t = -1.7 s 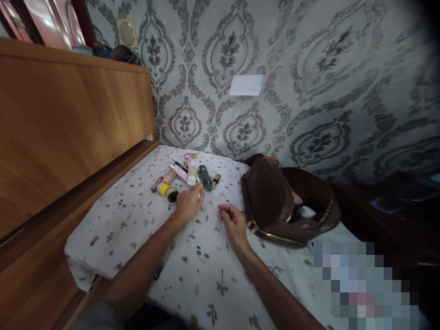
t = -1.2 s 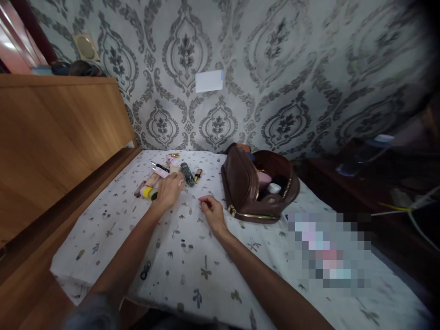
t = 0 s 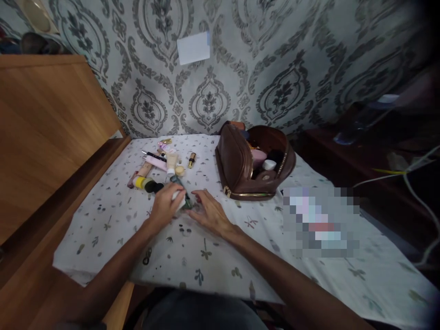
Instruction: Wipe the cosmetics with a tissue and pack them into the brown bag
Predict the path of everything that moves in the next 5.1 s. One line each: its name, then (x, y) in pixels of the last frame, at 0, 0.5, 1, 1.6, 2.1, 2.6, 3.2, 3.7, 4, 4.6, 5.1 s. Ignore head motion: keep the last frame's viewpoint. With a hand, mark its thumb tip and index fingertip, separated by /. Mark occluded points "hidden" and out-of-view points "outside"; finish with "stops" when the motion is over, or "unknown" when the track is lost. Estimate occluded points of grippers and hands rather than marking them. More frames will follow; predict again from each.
dark green bottle: (182, 191) (190, 204) (190, 206) (197, 214) (187, 209) (192, 209) (203, 210) (203, 212) (190, 210) (190, 215) (203, 218)
left hand: (183, 189)/(184, 193) (190, 191)/(189, 190) (183, 186)/(179, 193) (198, 204)/(192, 208) (178, 199)/(176, 203) (186, 204)/(183, 205) (208, 214)/(205, 207) (201, 205)/(199, 208) (184, 201)/(182, 205) (185, 209)/(181, 212) (205, 213)/(200, 214)
right hand: (189, 209)/(190, 194) (191, 210)/(190, 201) (201, 217)/(198, 208) (199, 222)/(199, 215) (209, 220)/(207, 214) (208, 218)/(208, 213) (207, 217)/(204, 209) (205, 216)/(206, 216) (202, 221)/(205, 215) (203, 223)/(202, 216) (202, 226)/(203, 218)

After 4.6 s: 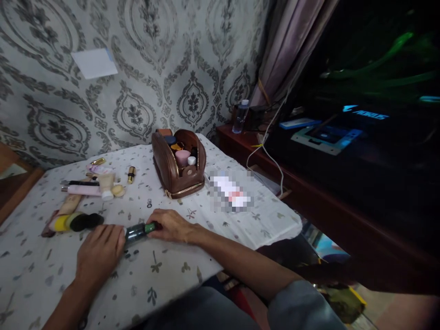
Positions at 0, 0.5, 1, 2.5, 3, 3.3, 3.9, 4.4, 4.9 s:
dark green bottle: (135, 233) (149, 230) (132, 235) (139, 236) (126, 246) (128, 239) (137, 239) (124, 247) (146, 239)
white tissue: hidden hidden hidden hidden (106, 255) (111, 245) hidden hidden hidden
left hand: (123, 230)/(121, 235) (145, 225)/(143, 227) (110, 235)/(113, 237) (144, 241)/(130, 237) (121, 256)/(110, 248) (122, 250)/(112, 236) (129, 235)/(124, 240) (103, 245)/(106, 250) (145, 238)/(139, 240)
right hand: (149, 235)/(147, 228) (149, 238)/(148, 230) (148, 239)/(147, 229) (148, 239)/(144, 235) (142, 244)/(141, 238) (144, 238)/(142, 233) (144, 243)/(143, 238) (143, 242)/(143, 238) (143, 247)/(144, 242)

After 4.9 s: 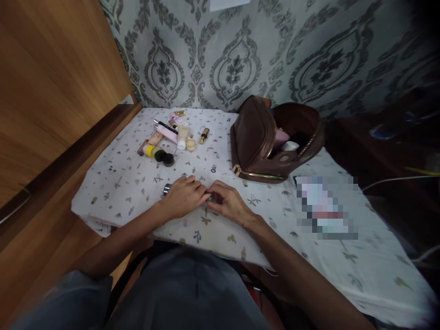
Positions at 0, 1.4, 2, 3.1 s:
dark green bottle: (208, 196) (204, 193) (192, 187) (201, 172)
left hand: (209, 195)/(201, 193) (207, 199)/(200, 187) (189, 192)/(182, 178) (179, 150)/(186, 162)
right hand: (204, 200)/(205, 197) (207, 186)/(206, 193) (202, 192)/(206, 196) (220, 175)/(218, 187)

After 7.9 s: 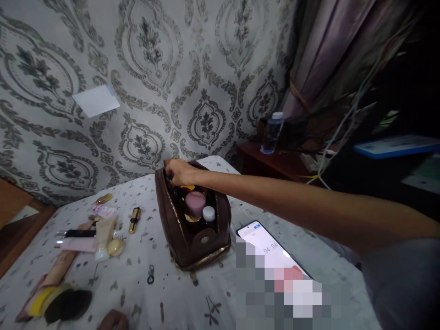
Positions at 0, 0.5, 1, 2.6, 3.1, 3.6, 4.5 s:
cream tube with white cap: (104, 237) (104, 237) (104, 237) (94, 239) (119, 287) stops
white tissue: hidden hidden hidden hidden (94, 319) (103, 317) (120, 315)
right hand: (172, 185)/(168, 179) (170, 192)/(169, 181) (175, 168)/(184, 174) (109, 324)/(114, 317) (121, 280)/(113, 275) unknown

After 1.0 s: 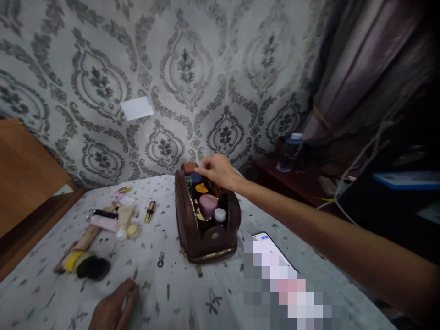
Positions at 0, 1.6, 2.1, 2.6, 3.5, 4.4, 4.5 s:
cream tube with white cap: (124, 220) (119, 218) (138, 258) (137, 259) (135, 261) (132, 271) (139, 278)
white tissue: hidden hidden (118, 277) (126, 276) (141, 275) (128, 315) outside
left hand: (138, 288)/(138, 293) (120, 221)/(116, 221) (130, 261)/(130, 251) (148, 278)/(146, 277) (139, 293)/(145, 293) (125, 324)/(136, 312) outside
right hand: (197, 169)/(204, 175) (128, 284)/(131, 281) (142, 251)/(134, 248) unknown

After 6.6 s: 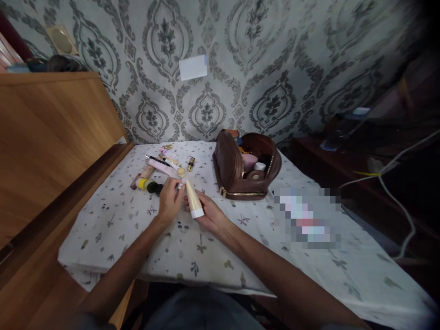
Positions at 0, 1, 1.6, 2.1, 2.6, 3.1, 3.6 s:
cream tube with white cap: (194, 199) (200, 193) (200, 196) (196, 198) (191, 191) (185, 201) (188, 206)
white tissue: (181, 185) (205, 212) (193, 205) (184, 201) (184, 224) (168, 202) hidden
left hand: (182, 185)/(182, 186) (202, 212)/(211, 210) (196, 207)/(204, 204) (186, 198)/(187, 194) (176, 195)/(174, 186) (172, 196)/(169, 190) (172, 211)/(181, 195)
right hand: (192, 191)/(189, 189) (202, 182)/(192, 191) (199, 186)/(194, 189) (197, 188)/(194, 186) (192, 193)/(199, 188) (182, 207)/(182, 196) (186, 199)/(185, 197)

